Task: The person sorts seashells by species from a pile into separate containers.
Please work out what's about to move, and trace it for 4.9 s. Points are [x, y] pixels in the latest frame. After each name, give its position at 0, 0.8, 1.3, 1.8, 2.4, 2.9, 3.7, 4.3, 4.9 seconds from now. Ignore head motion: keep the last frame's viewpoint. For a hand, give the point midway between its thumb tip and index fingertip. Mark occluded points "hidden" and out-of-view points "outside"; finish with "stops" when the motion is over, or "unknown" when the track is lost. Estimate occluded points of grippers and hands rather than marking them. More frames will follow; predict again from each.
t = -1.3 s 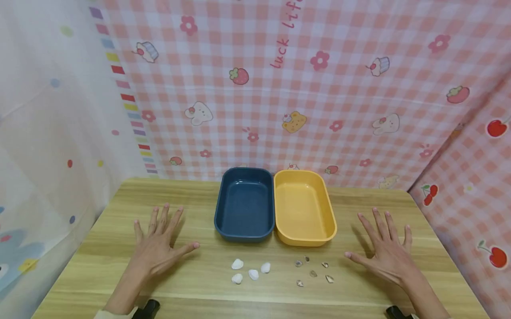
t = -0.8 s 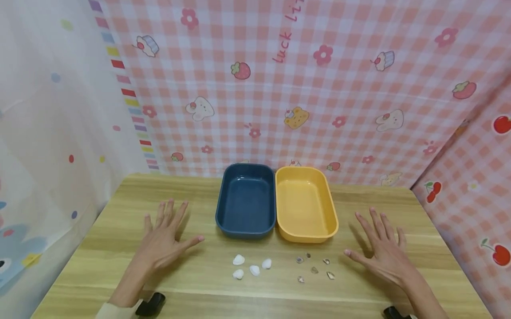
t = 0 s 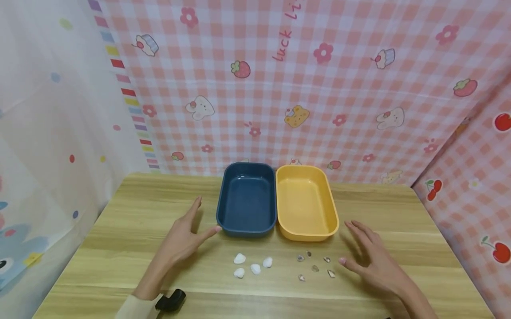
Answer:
small brown-and-white spiral shell: [331, 274] [331, 274] [331, 274] [332, 272] [331, 272] [331, 272] [331, 270] [323, 258] [306, 235]
left hand: [211, 207] [228, 206] stops
right hand: [337, 236] [327, 260] [323, 268] [325, 268] [325, 269] [326, 267] [325, 267] [319, 256] [304, 235]

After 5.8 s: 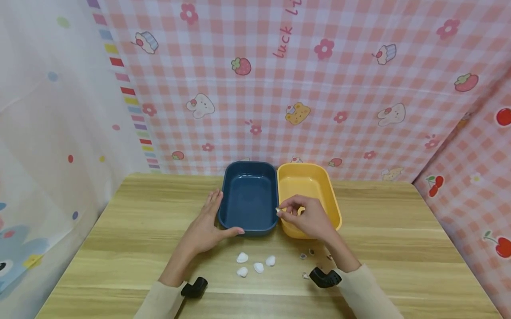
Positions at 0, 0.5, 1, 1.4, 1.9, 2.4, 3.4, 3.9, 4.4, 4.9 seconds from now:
small brown-and-white spiral shell: [278, 210] [268, 204] [267, 216] [267, 226] stops
right hand: [277, 210] [267, 203] [267, 202] [274, 206] [286, 220] [294, 238] [325, 253] [326, 253] [326, 253] [321, 253]

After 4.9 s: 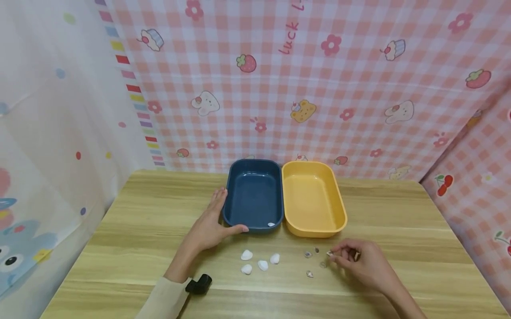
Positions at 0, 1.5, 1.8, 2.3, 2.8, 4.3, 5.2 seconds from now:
small dark striped spiral shell: [330, 253] [277, 203] [272, 200] [267, 214] stops
right hand: [326, 252] [276, 203] [271, 200] [268, 198] [277, 201] [310, 251] [318, 261]

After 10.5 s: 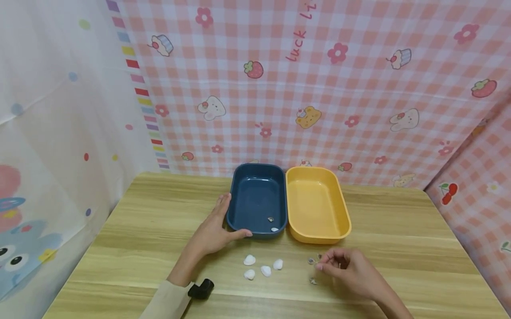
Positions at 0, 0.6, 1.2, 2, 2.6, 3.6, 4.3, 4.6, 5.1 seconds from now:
small tan-and-white shell: [318, 264] [297, 229] [282, 209] [275, 204] [272, 214] stops
right hand: [315, 262] [295, 230] [282, 210] [276, 197] [281, 198] [301, 244] [308, 278] stops

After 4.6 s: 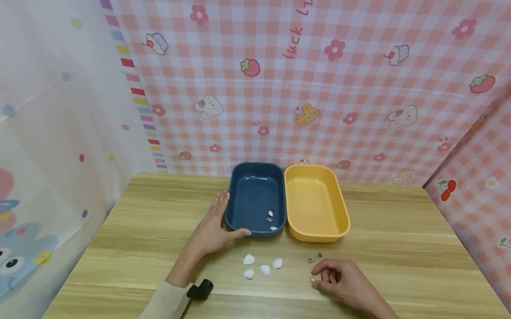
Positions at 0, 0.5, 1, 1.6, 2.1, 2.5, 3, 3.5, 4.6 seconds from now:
small pale pink spiral shell: [313, 280] [312, 279] [311, 278] [308, 278] [301, 265] [296, 249] [289, 232] [283, 219] [266, 206]
right hand: [308, 275] [308, 274] [307, 274] [305, 274] [297, 263] [294, 247] [287, 232] [281, 218] [264, 205]

